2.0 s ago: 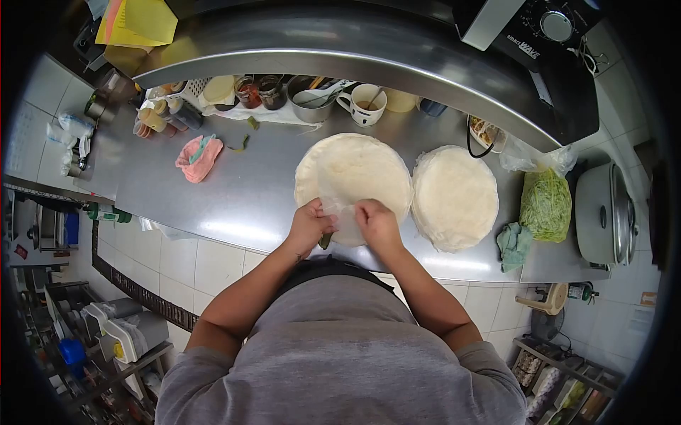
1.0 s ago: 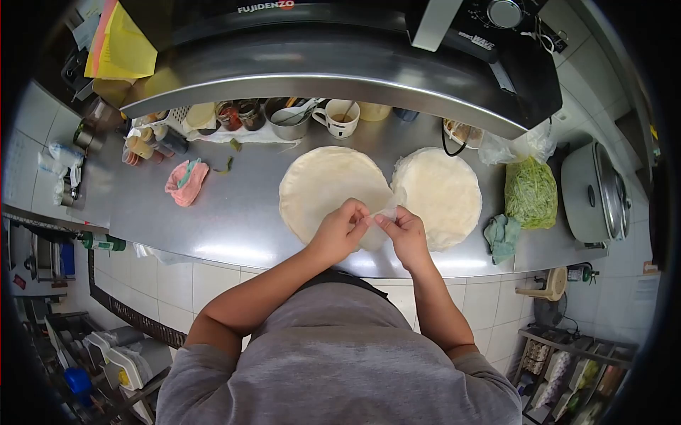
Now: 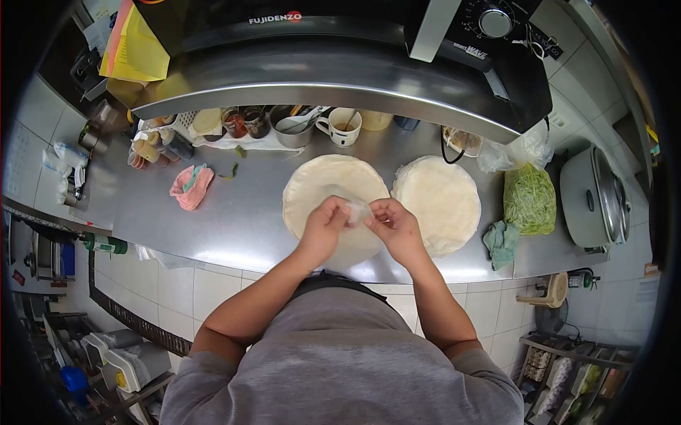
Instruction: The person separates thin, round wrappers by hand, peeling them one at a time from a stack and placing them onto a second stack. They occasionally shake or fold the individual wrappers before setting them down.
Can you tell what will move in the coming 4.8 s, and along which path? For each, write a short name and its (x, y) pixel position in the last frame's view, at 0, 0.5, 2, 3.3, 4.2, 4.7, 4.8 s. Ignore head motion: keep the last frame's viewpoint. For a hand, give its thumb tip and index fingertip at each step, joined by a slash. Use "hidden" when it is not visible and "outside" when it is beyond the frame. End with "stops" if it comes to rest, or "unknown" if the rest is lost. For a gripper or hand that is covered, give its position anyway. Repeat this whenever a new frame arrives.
thin round translucent wrapper: (354, 228) (351, 217) (357, 224) (349, 227) (359, 229) (360, 216) (359, 217)
left hand: (346, 207)/(350, 207) (342, 200)/(342, 194) (331, 203)/(329, 190) (337, 216)/(341, 208) (350, 205)/(351, 201) (337, 200)/(339, 201) (342, 196)/(341, 195)
right hand: (368, 217)/(369, 212) (375, 210)/(374, 205) (390, 199)/(388, 202) (374, 200)/(372, 198) (372, 198)/(375, 197) (380, 204)/(377, 202) (374, 208)/(373, 207)

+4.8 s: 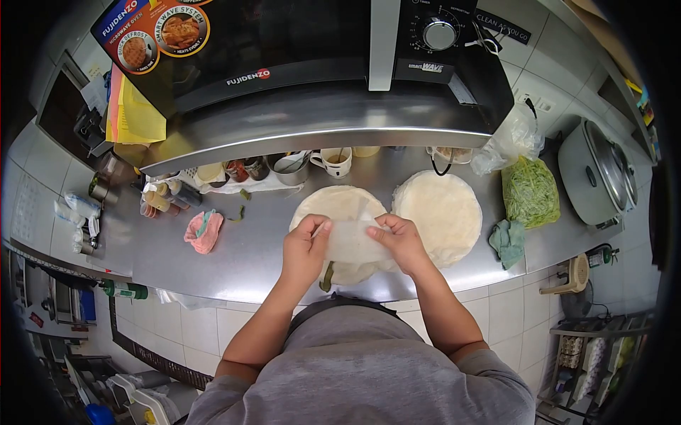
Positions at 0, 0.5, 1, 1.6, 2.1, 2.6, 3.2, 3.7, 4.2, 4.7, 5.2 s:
thin round translucent wrapper: (354, 242) (366, 252) (362, 255) (361, 253) (406, 238) (525, 262) (533, 277) (514, 251) (479, 223) (443, 217) (433, 215)
thin round translucent wrapper: hidden hidden hidden hidden (329, 236) (426, 240) (442, 217) (451, 211) hidden hidden hidden
left hand: (335, 226)/(335, 225) (368, 240)/(362, 227) (358, 234)/(356, 226) (355, 234)/(348, 234) (315, 214)/(319, 216) (426, 241)/(446, 219) (425, 214)/(425, 187) (448, 273)/(459, 239) (462, 211)/(463, 205) (419, 237)/(421, 236) (337, 282)/(329, 261)
right hand: (367, 233)/(367, 231) (377, 238)/(372, 233) (372, 243)/(368, 236) (368, 243)/(366, 243) (420, 225)/(414, 220) (552, 255)/(548, 243) (553, 271)/(546, 266) (531, 244)/(526, 237) (509, 219)/(507, 213) (469, 245)/(464, 236) (406, 254)/(400, 243)

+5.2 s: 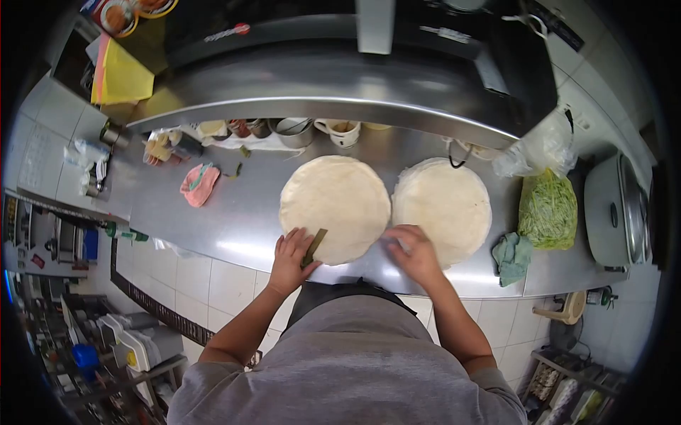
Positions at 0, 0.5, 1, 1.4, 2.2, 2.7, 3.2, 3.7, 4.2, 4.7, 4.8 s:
green leaf strip: (314, 246) (333, 227) (269, 170) stops
thin stack of round wrappers: (335, 208) (335, 208) (335, 208) (334, 205) (395, 199) (460, 221) (342, 213) (339, 210) (341, 208) (334, 215) (329, 218)
left hand: (317, 261)/(312, 238) (280, 225)/(281, 221) (265, 234)/(279, 215) (274, 219)/(279, 204) (330, 239)/(325, 200) (333, 238)/(331, 203) (300, 221)/(308, 209) (295, 222)/(303, 228) (302, 220)/(305, 224) (298, 218)/(302, 208) (302, 193)/(297, 175)
right hand: (394, 248)/(390, 235) (332, 218)/(331, 218) (284, 234)/(284, 216) (303, 218)/(306, 213) (408, 205)/(405, 204) (462, 192)/(459, 192) (306, 222)/(307, 223) (302, 230)/(307, 227) (314, 223)/(320, 227) (339, 207)/(343, 192) (327, 201)/(333, 191)

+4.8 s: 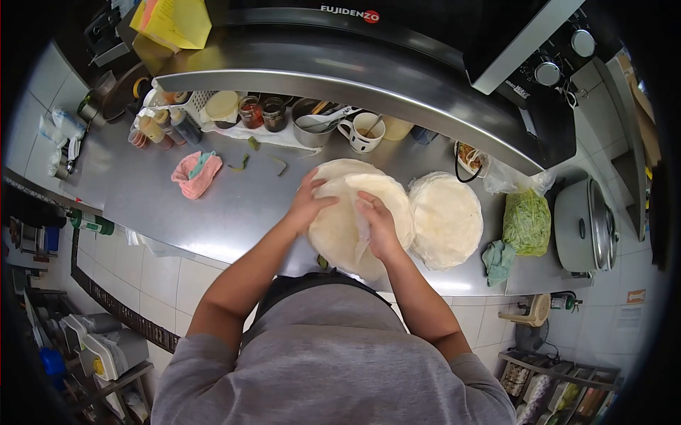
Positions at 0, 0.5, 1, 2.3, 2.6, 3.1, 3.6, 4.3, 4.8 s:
thin stack of round wrappers: (358, 220) (374, 234) (340, 207) (364, 208) (364, 208) (354, 208) (406, 198) (344, 225) (354, 225)
thin round translucent wrapper: (364, 212) (388, 210) (417, 232) (459, 224) (447, 220) stops
left hand: (334, 193)/(324, 174) (369, 212)/(371, 204) (353, 230)/(353, 197) (439, 216)/(452, 196) (433, 209)/(438, 185) (381, 239)/(377, 238) (390, 256)/(383, 209) (311, 230)/(309, 213) (306, 221)/(310, 224)
right hand: (364, 202)/(364, 193) (386, 212)/(397, 200) (462, 219)/(460, 216) (497, 217)/(497, 210) (483, 214)/(488, 205) (400, 225)/(398, 223) (392, 194)/(389, 193) (314, 222)/(313, 225) (346, 219)/(339, 222)

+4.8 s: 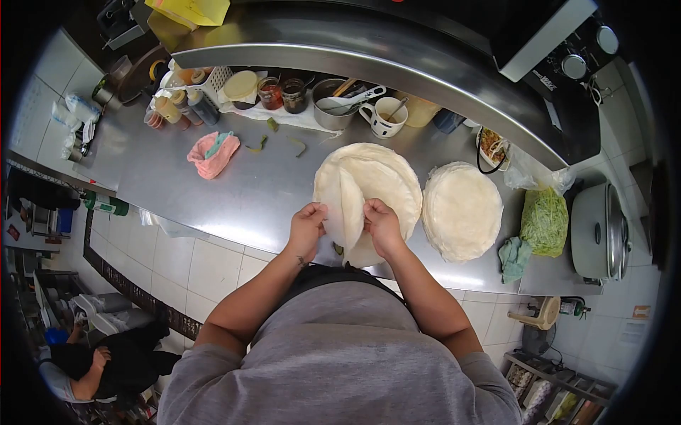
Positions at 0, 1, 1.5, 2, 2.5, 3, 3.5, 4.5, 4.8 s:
thin stack of round wrappers: (372, 210) (390, 196) (394, 207) (446, 240) (551, 277) (567, 329) (559, 324) (555, 335) (556, 333)
thin round translucent wrapper: (334, 210) (375, 177) (385, 173) (421, 200) (480, 198) (496, 235) (538, 232) (531, 229) (472, 214)
left hand: (323, 204)/(328, 207) (374, 173)/(378, 167) (367, 176)/(373, 167) (420, 196)/(418, 167) (434, 136)/(433, 132) (493, 197)/(505, 181) (524, 207)/(533, 188) (521, 233)/(519, 189) (451, 217)/(449, 182)
right hand: (365, 203)/(358, 206) (421, 208)/(418, 199) (423, 227)/(421, 213) (433, 225)/(432, 216) (569, 299)/(562, 286) (572, 329)/(570, 321) (565, 332)/(561, 327) stops

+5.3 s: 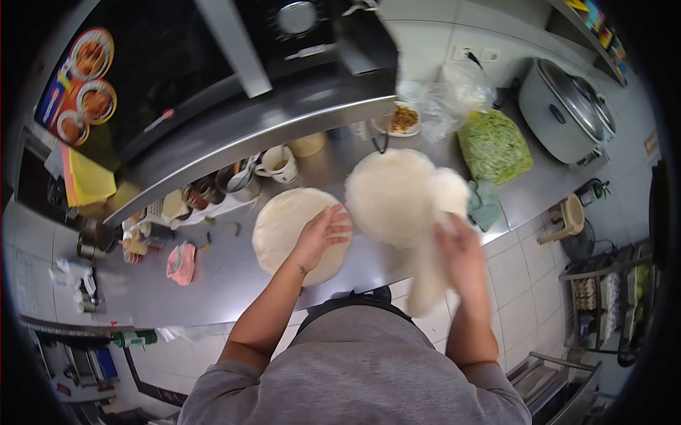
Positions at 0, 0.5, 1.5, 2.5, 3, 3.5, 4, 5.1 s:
thin stack of round wrappers: (438, 242) (300, 242) stops
left hand: (329, 208)/(342, 208) (264, 257)/(269, 257) (276, 273)/(280, 273) (277, 274)/(281, 273) (276, 274)/(279, 274) (279, 269)/(281, 272) (281, 276)/(276, 265) (286, 260)/(259, 231)
right hand: (436, 226)/(439, 217) (270, 261)/(276, 252) (285, 271)/(288, 269) (282, 275)/(283, 263) (279, 274)/(283, 271) (285, 266)/(288, 267) (280, 267)/(287, 265) (292, 249)/(286, 246)

